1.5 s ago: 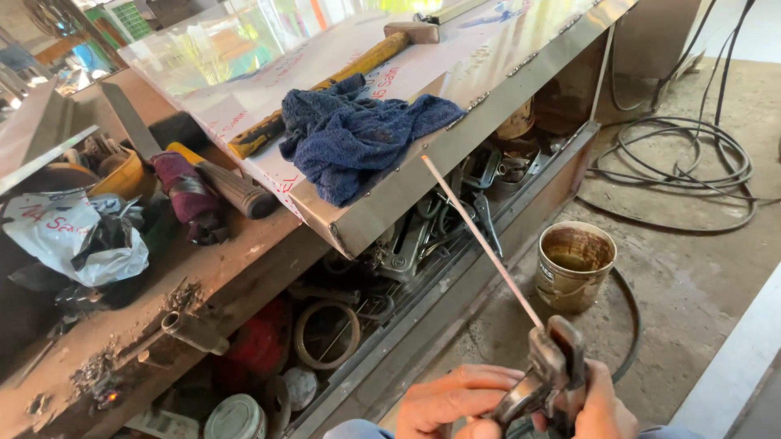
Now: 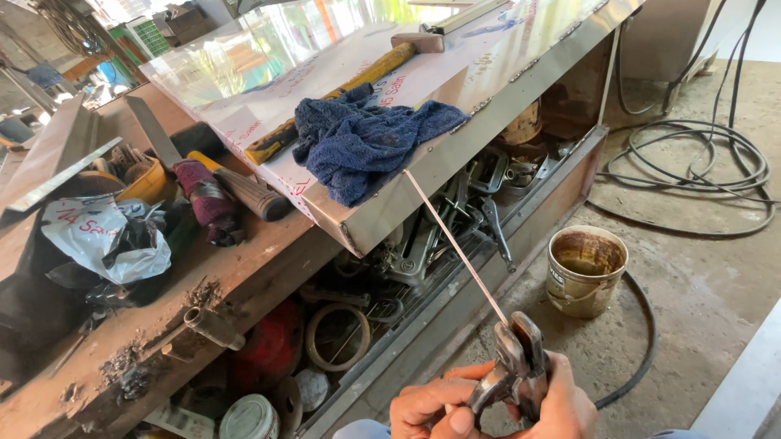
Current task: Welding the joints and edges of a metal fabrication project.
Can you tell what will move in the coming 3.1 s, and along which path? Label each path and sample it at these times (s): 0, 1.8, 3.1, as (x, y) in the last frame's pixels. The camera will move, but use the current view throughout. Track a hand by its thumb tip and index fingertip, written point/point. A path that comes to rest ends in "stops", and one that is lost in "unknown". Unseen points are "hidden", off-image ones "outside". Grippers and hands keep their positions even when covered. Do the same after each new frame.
right hand: (465, 395)/(522, 354) (533, 413)/(538, 396) (491, 386)/(527, 357)

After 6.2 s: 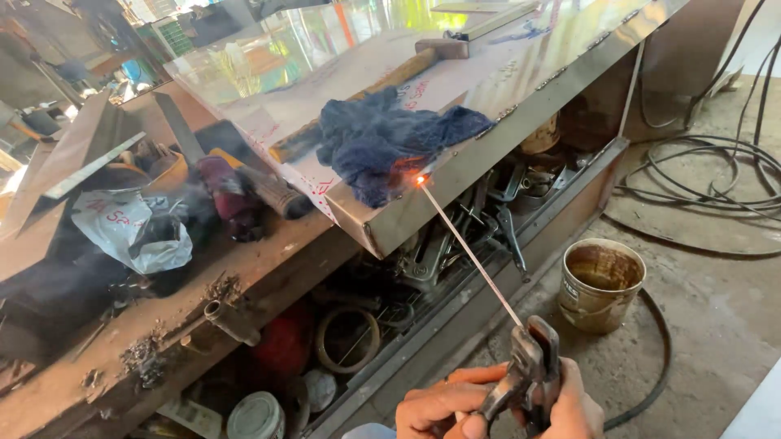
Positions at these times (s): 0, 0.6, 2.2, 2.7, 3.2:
right hand: (491, 391)/(534, 359) (514, 382)/(535, 360) (507, 393)/(534, 355) unknown

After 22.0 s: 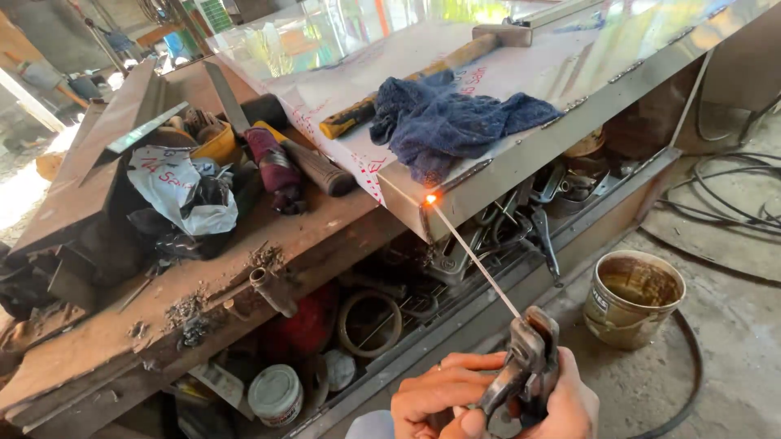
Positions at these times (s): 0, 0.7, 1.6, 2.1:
right hand: (487, 390)/(529, 351) (476, 402)/(525, 344) (475, 394)/(530, 339) (473, 404)/(525, 339)

